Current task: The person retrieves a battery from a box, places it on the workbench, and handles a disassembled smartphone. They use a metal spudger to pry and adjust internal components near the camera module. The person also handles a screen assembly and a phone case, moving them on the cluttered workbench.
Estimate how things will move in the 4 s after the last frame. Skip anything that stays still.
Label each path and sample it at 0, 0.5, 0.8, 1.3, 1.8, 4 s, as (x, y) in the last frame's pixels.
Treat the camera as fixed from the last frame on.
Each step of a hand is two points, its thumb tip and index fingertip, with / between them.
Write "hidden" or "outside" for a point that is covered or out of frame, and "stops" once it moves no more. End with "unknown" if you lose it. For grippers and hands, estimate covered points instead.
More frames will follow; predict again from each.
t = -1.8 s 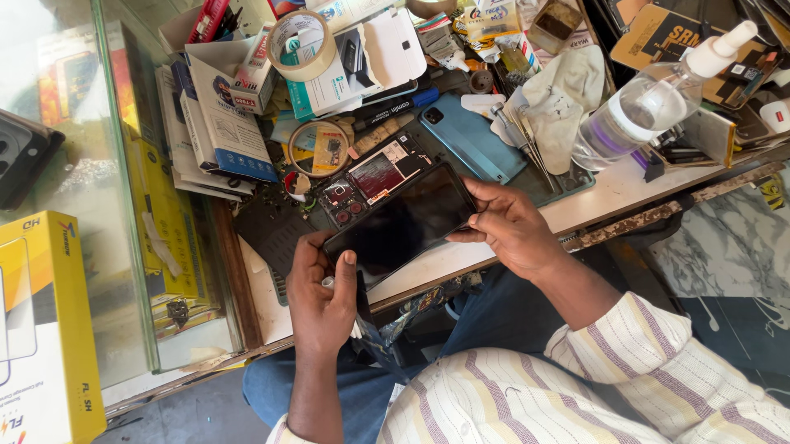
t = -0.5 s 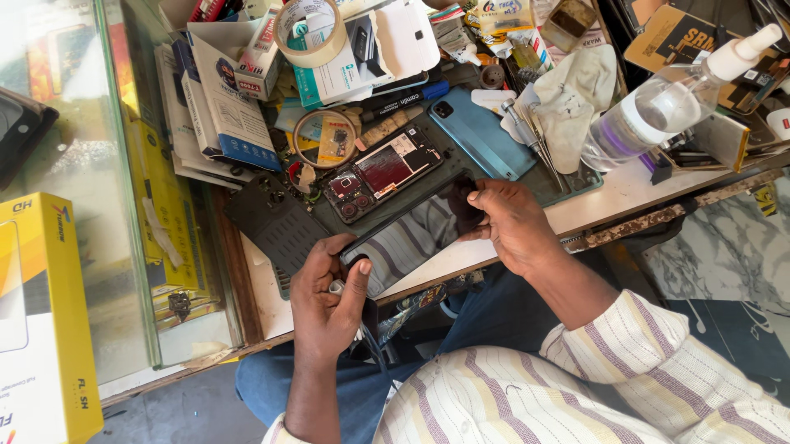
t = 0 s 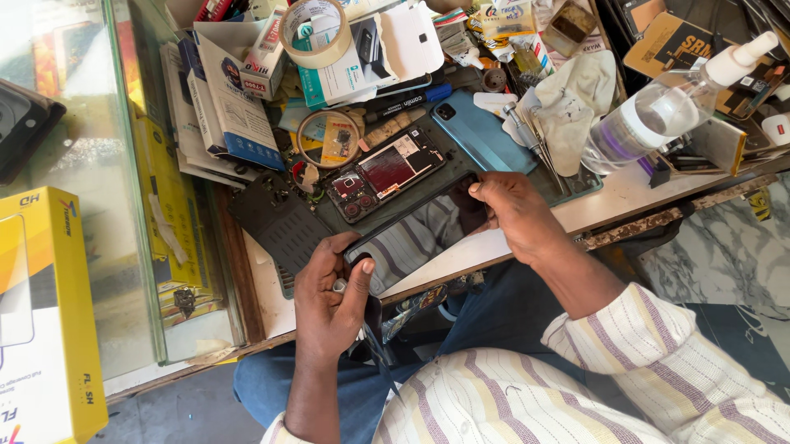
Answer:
black smartphone with glossy screen: (417, 234) (417, 235) (418, 236) (413, 242) (402, 250) hidden
black film sheet: (378, 339) (376, 347) (378, 351) (383, 349) (388, 366) (362, 359)
left hand: (371, 259)/(361, 239) (367, 259)/(361, 239) (370, 257)/(363, 237) (370, 257)/(363, 238) (358, 249)/(356, 228) (239, 282)/(262, 231)
right hand: (475, 186)/(477, 201) (472, 187)/(474, 198) (467, 190)/(469, 196) (440, 205)/(463, 194) (446, 266)/(399, 200) unknown

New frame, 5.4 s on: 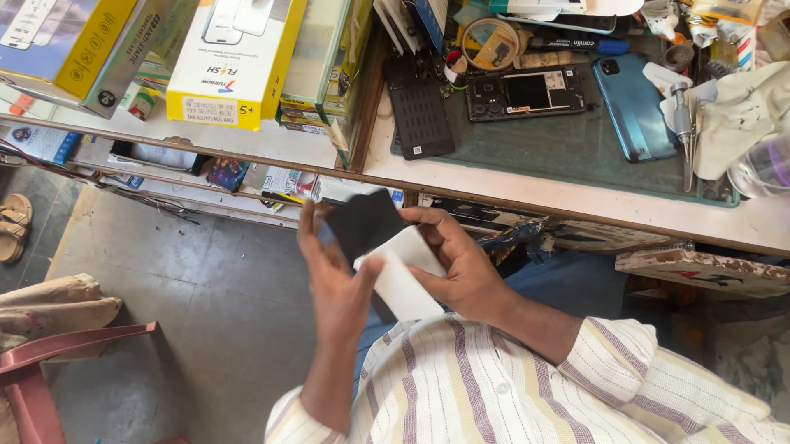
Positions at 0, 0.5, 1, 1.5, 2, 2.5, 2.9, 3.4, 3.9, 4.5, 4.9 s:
yellow and white screen protector box: (237, 55) (237, 55) (200, 105) (311, 292) (341, 315) (342, 318) (339, 313) (317, 269) (241, 159) (223, 106) (265, 69)
black film sheet: (365, 224) (256, 326) hidden hidden hidden hidden hidden hidden hidden hidden hidden
left hand: (384, 257)/(328, 217) (231, 254)/(156, 214) (201, 166)/(146, 153) (283, 295)/(256, 289) (305, 291)/(309, 292) (308, 308)/(307, 307) (325, 321)/(307, 300) (291, 301)/(285, 273) (207, 214)/(197, 168) (178, 146)/(184, 105) (265, 137)/(243, 86)
right hand: (401, 274)/(398, 214) (374, 222)/(361, 186) (239, 169)/(192, 137) (320, 279)/(310, 260) (343, 292)/(336, 283) (352, 313)/(341, 299) (353, 311)/(341, 282) (349, 313)/(322, 284) (374, 261)/(364, 254) (383, 257)/(374, 250) (369, 266)/(360, 258)

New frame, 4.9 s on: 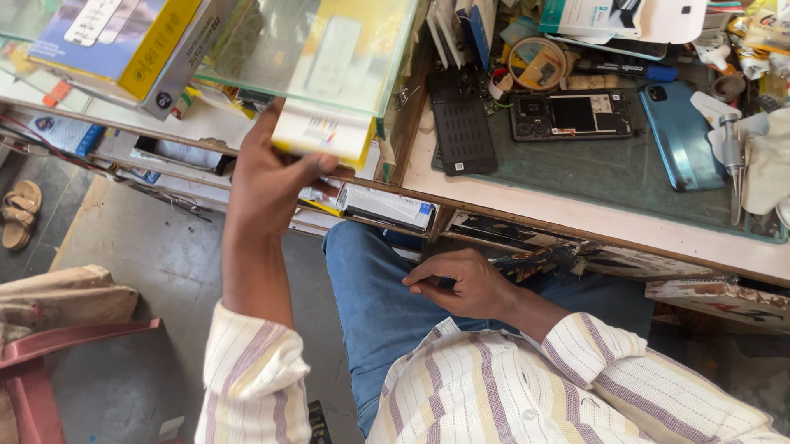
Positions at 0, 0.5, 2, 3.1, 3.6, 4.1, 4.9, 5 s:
disassembled smartphone: (570, 115) (570, 115) (570, 115) (570, 115) (570, 124) (559, 131) (646, 264) (656, 278)
yellow and white screen protector box: (333, 84) (357, 9) (357, 9) (357, 9) (357, 9) (357, 9) hidden hidden
blue, yellow and grey screen protector boxes: (130, 47) (130, 47) (233, 150) hidden hidden hidden hidden hidden
left hand: (332, 156)/(308, 101) (284, 121)/(271, 102) (215, 207)/(211, 175) (457, 127)/(442, 104) (542, 236)/(544, 211) (548, 249)/(551, 238) (581, 260)/(596, 259) (589, 270)/(604, 269)
right hand: (418, 292)/(410, 283) (427, 288)/(419, 282) (433, 304)/(424, 297) (740, 167)/(769, 144) (601, 162)/(612, 100) (598, 174)/(599, 102) (653, 311)/(706, 239) (663, 325)/(717, 257)

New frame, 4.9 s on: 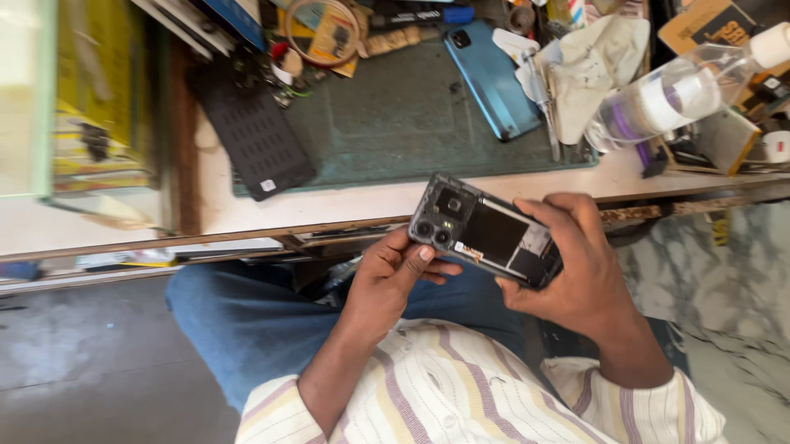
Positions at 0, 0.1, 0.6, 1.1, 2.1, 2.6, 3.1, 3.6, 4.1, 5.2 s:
disassembled smartphone: (486, 233) (498, 243) (520, 261) (520, 260) (520, 260) (516, 264) (510, 266) (498, 257) (502, 267) (440, 294)
left hand: (428, 248)/(443, 241) (440, 254)/(454, 246) (459, 264)/(476, 257) (459, 264)/(476, 253) (457, 266)/(472, 254) (458, 264)/(471, 254) (455, 257)/(469, 256) (437, 250)/(457, 245) (440, 258)/(460, 255) (424, 273)/(420, 213)
right hand: (502, 282)/(525, 200) (514, 292)/(539, 214) (532, 312)/(557, 236) (531, 311)/(556, 234) (528, 311)/(552, 234) (529, 316)/(551, 239) (525, 319)/(545, 239) (567, 303)/(581, 231) (585, 292)/(579, 248) (557, 140)/(573, 147)

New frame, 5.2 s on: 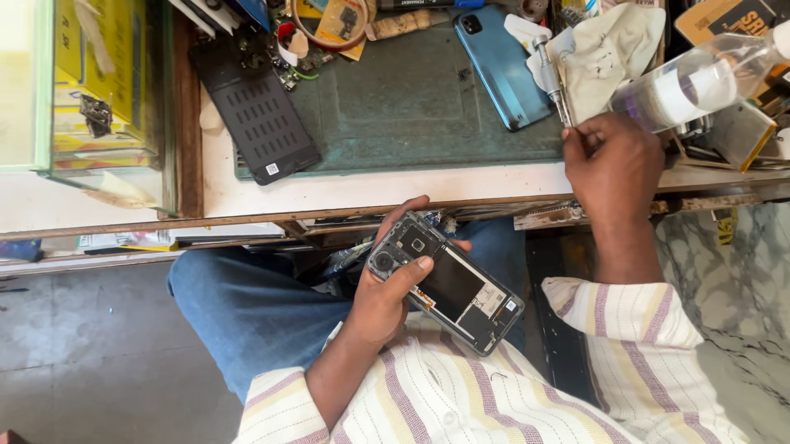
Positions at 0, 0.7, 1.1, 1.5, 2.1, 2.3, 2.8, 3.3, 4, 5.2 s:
disassembled smartphone: (446, 282) (435, 283) (447, 301) (451, 301) (458, 312) (459, 314) (461, 312) (464, 319) stops
metal tweezers: (564, 111) (581, 170) (517, 205) (538, 215) (544, 226) (543, 229) (543, 224) (547, 236) (540, 231) (548, 231)
left hand: (429, 261)/(426, 200) (424, 246)/(442, 197) (442, 258)/(467, 212) (449, 255)/(471, 213) (469, 269)/(485, 229) (473, 281)/(485, 234) (474, 279)/(480, 231) (482, 290)/(486, 240) stops
right hand: (568, 130)/(584, 138) (605, 166)/(592, 150) (497, 219)/(524, 182) (503, 222)/(523, 212) (506, 230)/(523, 221) (506, 235)/(523, 226) (513, 234)/(526, 219) (511, 241)/(526, 231) (502, 238)/(519, 230) (511, 237)/(527, 228)

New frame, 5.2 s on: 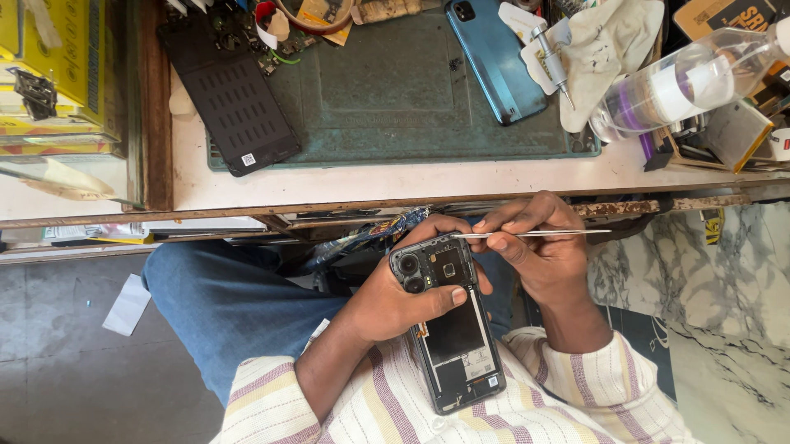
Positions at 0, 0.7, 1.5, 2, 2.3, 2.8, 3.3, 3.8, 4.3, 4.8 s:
disassembled smartphone: (448, 323) (449, 327) (455, 329) (452, 329) (452, 325) (452, 325) (452, 325) (447, 327) (447, 338) (443, 338)
metal tweezers: (533, 233) (530, 246) (544, 265) (527, 274) (524, 257) (533, 251) (533, 273) (541, 263) (509, 290) (554, 296)
left hand: (467, 297)/(471, 240) (470, 305)/(474, 246) (474, 306)/(481, 247) (469, 307)/(475, 245) (470, 302)/(475, 241) (467, 301)/(474, 240) (467, 299)/(474, 239) (460, 302)/(474, 236) (459, 312)/(464, 235) (456, 307)/(470, 255)
right hand: (496, 239)/(512, 230) (488, 253)/(503, 244) (494, 260)/(514, 251) (481, 271)/(496, 262) (486, 261)/(499, 250) (492, 255)/(510, 240) (486, 258)/(508, 251) (497, 247)/(516, 236) (489, 279)/(484, 260) (510, 288)/(504, 232)

